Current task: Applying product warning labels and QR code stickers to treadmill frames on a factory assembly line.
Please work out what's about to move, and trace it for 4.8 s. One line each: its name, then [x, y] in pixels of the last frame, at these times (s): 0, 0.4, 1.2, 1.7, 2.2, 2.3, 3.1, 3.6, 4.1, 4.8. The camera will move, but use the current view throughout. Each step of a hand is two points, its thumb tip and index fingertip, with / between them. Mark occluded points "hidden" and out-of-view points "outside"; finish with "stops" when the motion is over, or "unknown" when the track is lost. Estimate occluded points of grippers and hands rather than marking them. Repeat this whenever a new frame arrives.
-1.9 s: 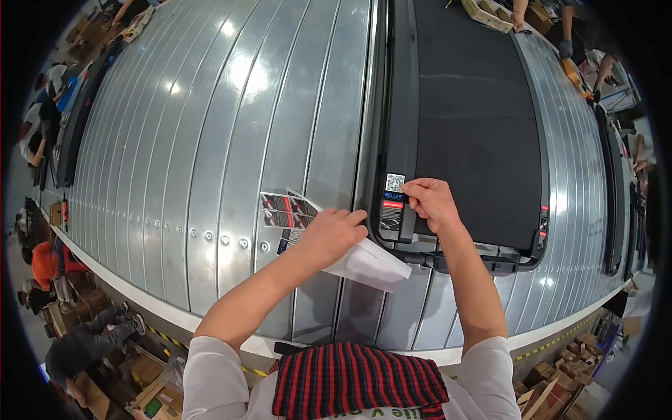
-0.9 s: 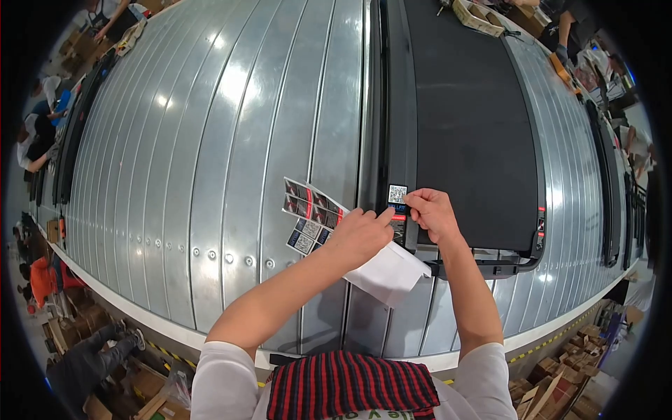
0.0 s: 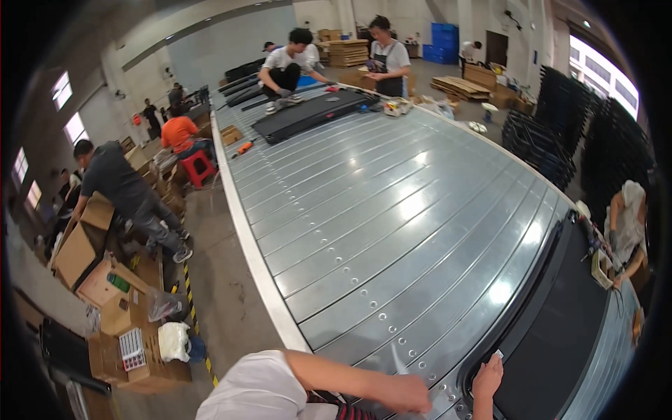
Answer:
bunch of white sticker sheets: [401, 370] outside [150, 354] [167, 270] [194, 211] [204, 197] [226, 131] [233, 137] [230, 138] [228, 131]
left hand: [412, 410]/[413, 407] outside [145, 353]/[150, 352] [157, 271]/[161, 270] [187, 209]/[192, 209] [197, 195]/[201, 195] [221, 130]/[229, 130] [227, 134]/[234, 140] stops
right hand: [481, 368]/[492, 357] [478, 372]/[489, 367] [315, 361]/[329, 354] [295, 290]/[309, 280] [192, 162]/[187, 156] [156, 146]/[154, 140] [217, 143]/[221, 138] [234, 140]/[235, 142] [233, 136]/[234, 140] [226, 131]/[228, 130]

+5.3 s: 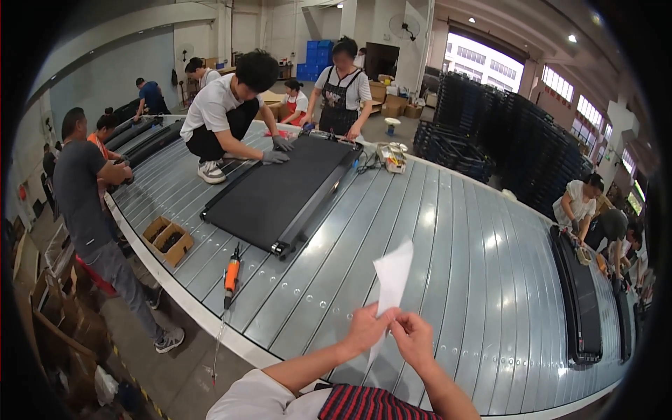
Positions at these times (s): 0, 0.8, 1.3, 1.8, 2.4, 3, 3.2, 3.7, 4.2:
bunch of white sticker sheets: [390, 289] [371, 297] [371, 286] [370, 280] [380, 286] [393, 289] [401, 299] [411, 309] [427, 340]
red and black warning label: hidden hidden hidden [393, 317] [434, 309] [393, 317] [385, 326] [448, 331] hidden
left hand: [395, 311]/[394, 310] [380, 321]/[374, 322] [385, 309]/[374, 323] [387, 301]/[383, 310] [372, 298]/[372, 296] [387, 306]/[385, 305] [388, 320]/[385, 318] [398, 324]/[396, 320] [405, 345]/[407, 338]
right hand: [392, 323]/[394, 323] [389, 332]/[384, 330] [393, 321]/[389, 317] [398, 312]/[394, 312] [448, 309]/[442, 309] [404, 319]/[403, 311] [401, 329]/[396, 323] [448, 342]/[454, 333] [450, 347]/[457, 331]

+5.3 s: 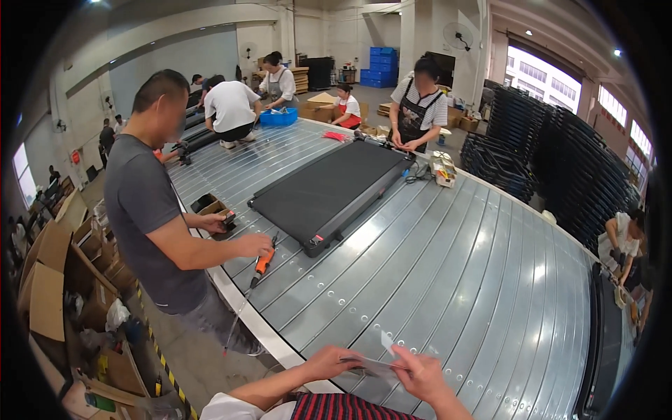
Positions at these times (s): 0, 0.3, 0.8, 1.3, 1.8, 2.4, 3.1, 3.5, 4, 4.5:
bunch of white sticker sheets: [376, 366] [353, 368] [344, 349] [308, 333] [301, 380] outside [438, 416] outside [388, 417] outside
red and black warning label: [387, 342] [368, 343] [392, 332] [339, 320] [365, 377] [452, 406] [455, 394] [438, 402] [403, 398] outside
left hand: [359, 367]/[363, 360] [338, 370]/[340, 365] [327, 342]/[332, 340] [294, 327]/[301, 326] [282, 376]/[291, 372] outside/[384, 414] outside/[405, 412] outside/[396, 412] [346, 410]/[358, 402] outside
right hand: [396, 369]/[395, 348] [371, 372]/[374, 350] [372, 361]/[386, 343] [325, 347]/[339, 330] [347, 407]/[361, 390] outside/[451, 413] outside/[452, 403] outside outside/[397, 419] outside

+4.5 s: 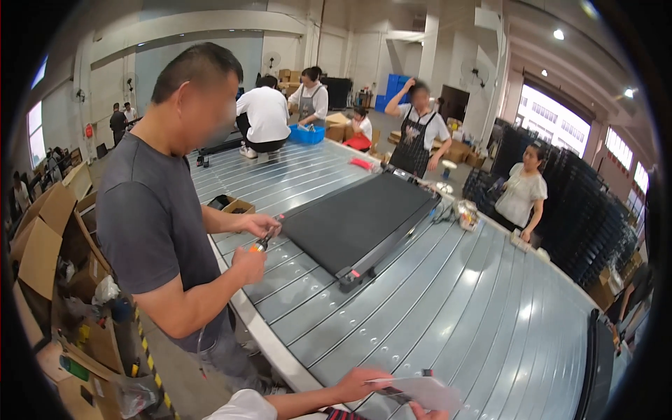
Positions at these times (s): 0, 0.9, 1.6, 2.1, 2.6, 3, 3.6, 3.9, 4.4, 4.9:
bunch of white sticker sheets: [418, 393] [547, 388] [548, 391] [554, 389] [552, 398] hidden hidden hidden hidden outside
red and black warning label: [427, 374] [565, 378] [527, 371] [532, 376] [528, 378] [531, 379] [534, 379] [533, 379] stops
left hand: [388, 382]/[394, 377] [543, 390]/[540, 385] [541, 390]/[545, 386] [549, 388]/[553, 384] [546, 397]/[550, 393] [553, 405]/[553, 402] [552, 408]/[552, 404] outside outside outside
right hand: [417, 399]/[423, 391] [556, 392]/[554, 385] [522, 385]/[528, 375] [528, 389]/[533, 379] [524, 391]/[529, 382] [530, 391]/[530, 384] [533, 390]/[532, 383] [533, 399]/[532, 394] unknown

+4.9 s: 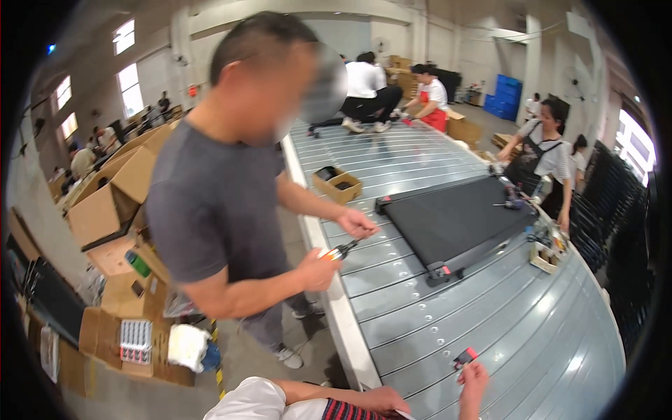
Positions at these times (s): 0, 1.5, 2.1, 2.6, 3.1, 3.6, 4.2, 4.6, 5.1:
bunch of white sticker sheets: [404, 415] outside hidden hidden hidden hidden hidden hidden hidden
red and black warning label: [465, 358] hidden outside outside outside hidden hidden outside outside
left hand: [394, 418]/[403, 416] outside unknown
right hand: [462, 366]/[464, 368] outside outside outside outside unknown

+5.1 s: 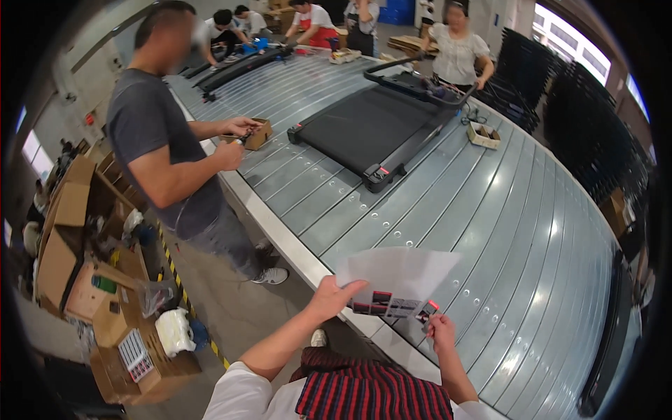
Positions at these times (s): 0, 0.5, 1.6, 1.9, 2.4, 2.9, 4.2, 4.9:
bunch of white sticker sheets: [397, 283] [393, 290] [364, 227] [359, 231] [357, 233] [356, 233] [355, 231] [353, 222]
red and black warning label: [427, 312] [432, 324] [410, 216] [402, 215] [400, 216] [403, 218] [403, 214] [399, 203]
left hand: [363, 281]/[365, 278] [365, 278]/[372, 271] [366, 216]/[370, 218] [360, 222]/[364, 222] [363, 225]/[365, 224] [363, 225]/[365, 224] [368, 226]/[372, 226] [362, 216]/[366, 215]
right hand: [430, 318]/[429, 320] [432, 329]/[432, 331] [415, 219]/[414, 222] [407, 216]/[406, 219] [405, 217]/[405, 221] [407, 219]/[407, 223] [405, 222]/[406, 227] [420, 209]/[428, 226]

